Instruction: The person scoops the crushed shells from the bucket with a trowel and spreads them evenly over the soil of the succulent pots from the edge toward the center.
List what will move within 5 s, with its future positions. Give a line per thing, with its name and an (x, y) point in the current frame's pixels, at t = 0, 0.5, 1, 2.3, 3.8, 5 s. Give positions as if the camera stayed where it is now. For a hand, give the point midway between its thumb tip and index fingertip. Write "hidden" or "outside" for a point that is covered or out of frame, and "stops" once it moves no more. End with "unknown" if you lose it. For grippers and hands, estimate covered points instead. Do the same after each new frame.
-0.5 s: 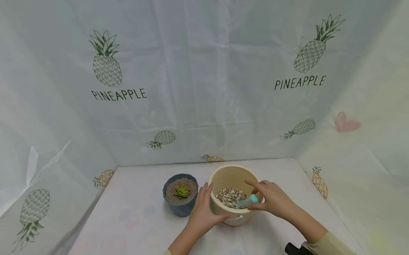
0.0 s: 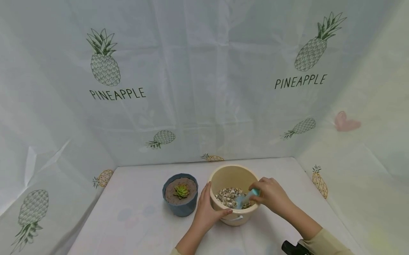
light blue trowel: (246, 198) (244, 190) (240, 186) (238, 197) (241, 191) (225, 174)
right hand: (253, 199) (256, 192) (253, 191) (250, 192) (263, 184) (249, 169)

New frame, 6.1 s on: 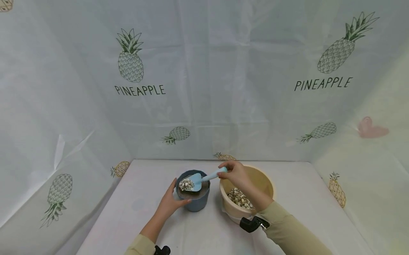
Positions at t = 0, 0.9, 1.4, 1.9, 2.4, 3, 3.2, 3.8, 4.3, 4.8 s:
light blue trowel: (203, 179) (199, 180) (198, 177) (198, 175) (197, 174) (198, 173) (200, 172) (223, 167) (252, 168) (261, 186)
left hand: (183, 192) (183, 191) (183, 192) (183, 192) (183, 192) (183, 193) (182, 191) (202, 184) (225, 191) (229, 192)
right hand: (219, 173) (210, 174) (208, 170) (207, 167) (204, 166) (206, 167) (209, 167) (240, 165) (273, 168) (276, 184)

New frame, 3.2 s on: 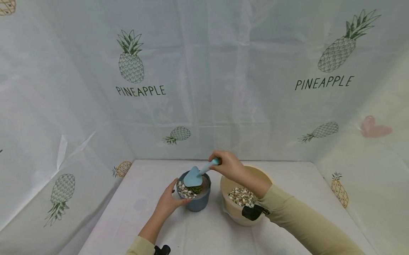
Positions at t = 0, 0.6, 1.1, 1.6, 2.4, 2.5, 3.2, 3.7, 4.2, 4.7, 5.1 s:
light blue trowel: (201, 172) (223, 167) (252, 168) (262, 186) (260, 189) (259, 188) (248, 191) (249, 196) (252, 195) (254, 189) (255, 186)
left hand: (183, 191) (202, 184) (226, 191) (230, 192) (230, 193) (230, 193) (230, 193) (230, 193) (230, 194) (230, 194) (223, 192)
right hand: (210, 167) (241, 165) (274, 168) (276, 184) (270, 184) (268, 184) (258, 190) (262, 192) (270, 187) (276, 183) (279, 180)

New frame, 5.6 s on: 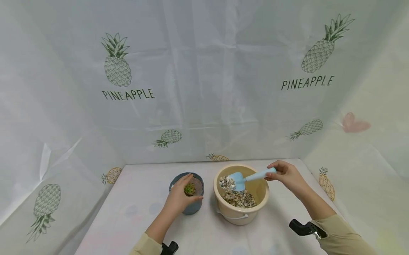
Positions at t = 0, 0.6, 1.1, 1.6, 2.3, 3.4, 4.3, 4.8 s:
light blue trowel: (245, 179) (244, 175) (245, 175) (244, 176) (236, 177) (207, 181) (192, 188) (188, 189)
blue pot with succulent: (188, 193) (188, 193) (187, 193) (187, 193) (186, 194) (184, 197) stops
left hand: (198, 188) (177, 188) (177, 191) (177, 191) (176, 194) (173, 200) (171, 204) (171, 203)
right hand: (270, 173) (270, 171) (270, 171) (270, 172) (261, 172) (228, 173) (209, 178) (202, 178)

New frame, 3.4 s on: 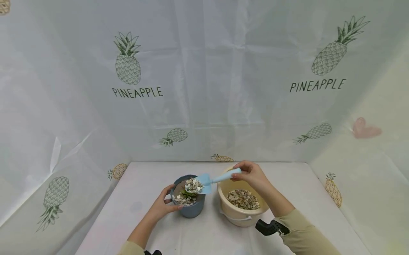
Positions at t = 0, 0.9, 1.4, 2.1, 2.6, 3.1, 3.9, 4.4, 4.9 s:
light blue trowel: (212, 181) (197, 187) (193, 188) (190, 182) (190, 183) (189, 181) (190, 180) (190, 176) (191, 175)
right hand: (234, 174) (214, 177) (207, 177) (199, 171) (199, 173) (197, 171) (198, 170) (197, 166) (200, 165)

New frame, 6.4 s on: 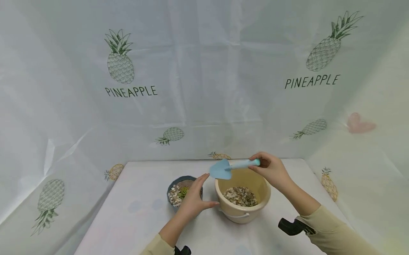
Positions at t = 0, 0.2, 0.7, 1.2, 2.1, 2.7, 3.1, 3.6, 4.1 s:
light blue trowel: (231, 167) (243, 169) (254, 179) (251, 178) (252, 185) (252, 192) (251, 193) (249, 191) (250, 188)
left hand: (215, 190) (223, 194) stops
right hand: (251, 166) (264, 168) (270, 178) (262, 178) (264, 184) (262, 186) (264, 182) (263, 177) (266, 175)

